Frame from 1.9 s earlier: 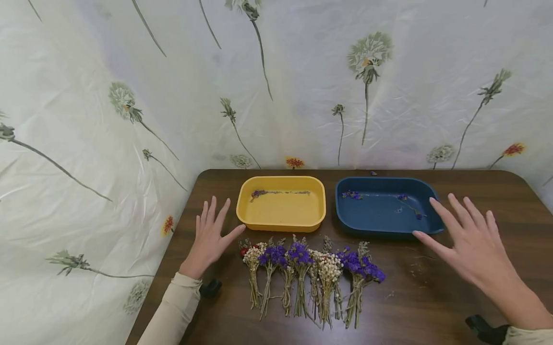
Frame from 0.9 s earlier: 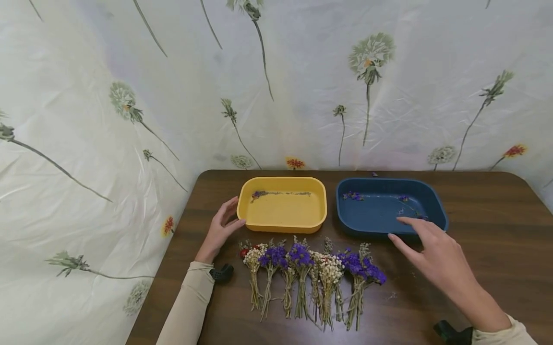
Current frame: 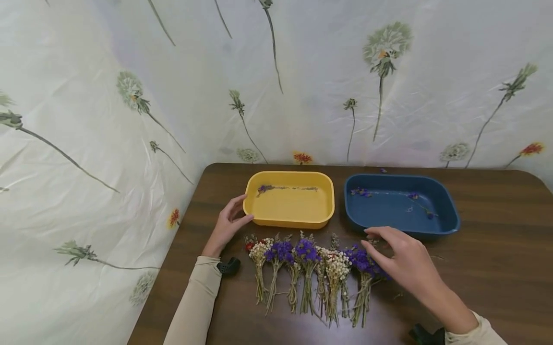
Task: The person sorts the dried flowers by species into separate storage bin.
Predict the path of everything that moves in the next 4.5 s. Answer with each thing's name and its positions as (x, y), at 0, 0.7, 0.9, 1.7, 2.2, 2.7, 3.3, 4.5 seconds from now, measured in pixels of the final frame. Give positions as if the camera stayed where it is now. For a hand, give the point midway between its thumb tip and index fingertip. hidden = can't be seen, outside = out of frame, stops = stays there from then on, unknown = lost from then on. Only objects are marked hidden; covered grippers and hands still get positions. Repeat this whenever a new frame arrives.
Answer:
purple dried flower bunch: (308, 266) (308, 266) (308, 266) (308, 267) (307, 267) (309, 267) (312, 248) (310, 203)
right hand: (371, 238) (337, 261) (324, 269) (320, 280) (319, 278) (319, 273) (323, 254) (321, 207)

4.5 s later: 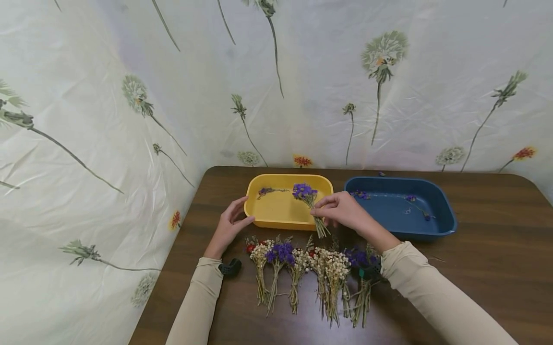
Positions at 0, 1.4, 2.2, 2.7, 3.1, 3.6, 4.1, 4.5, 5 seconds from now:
purple dried flower bunch: (310, 205) (303, 195) (299, 204) stops
right hand: (321, 209) (314, 201) (313, 210) (314, 210) (314, 204) (310, 216) (301, 231) (293, 258) (288, 277)

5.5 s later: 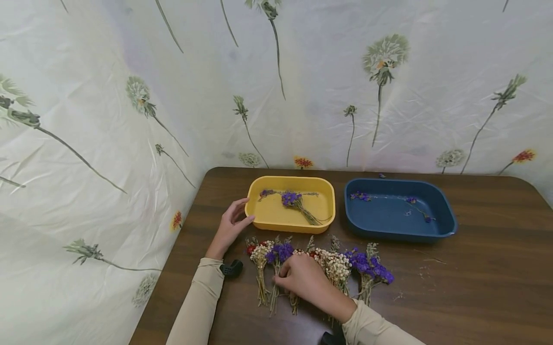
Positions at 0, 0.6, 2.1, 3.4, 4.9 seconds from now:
purple dried flower bunch: (278, 267) (280, 263) (282, 245) (293, 204) (288, 214)
right hand: (287, 277) (291, 271) (299, 247) (309, 205) (315, 197)

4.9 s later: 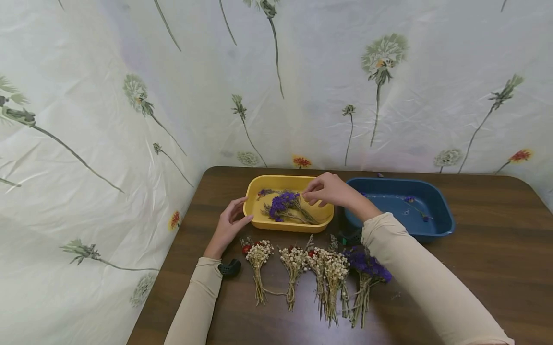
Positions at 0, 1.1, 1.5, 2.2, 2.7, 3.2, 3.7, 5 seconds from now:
purple dried flower bunch: (363, 274) (363, 274) (363, 274) (363, 274) (366, 277) (370, 277) (371, 272) (358, 225)
right hand: (313, 196) (359, 218) (374, 234) (375, 273) (372, 291) (377, 288) (377, 280) (368, 231)

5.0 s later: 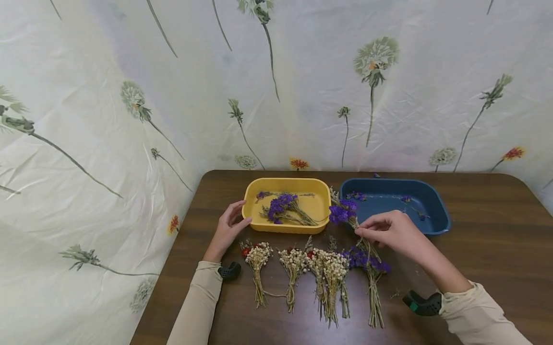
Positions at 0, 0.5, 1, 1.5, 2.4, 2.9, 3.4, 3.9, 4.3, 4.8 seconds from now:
purple dried flower bunch: (354, 224) (335, 211) (319, 202) (310, 197) (300, 202) stops
right hand: (365, 230) (346, 216) (331, 207) (321, 202) (313, 205) (312, 201) (324, 198) (340, 215) (351, 231) (368, 260)

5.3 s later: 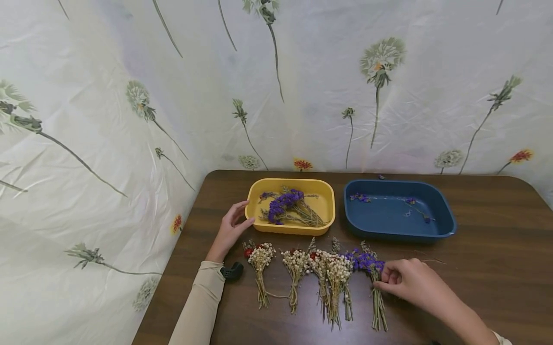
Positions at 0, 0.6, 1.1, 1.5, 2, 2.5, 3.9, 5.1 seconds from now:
purple dried flower bunch: (375, 277) (376, 277) (380, 277) (380, 272) (369, 259) (358, 239) (307, 206) (294, 211)
right hand: (385, 281) (383, 286) (388, 280) (388, 275) (378, 262) (367, 244) (322, 211) (308, 217)

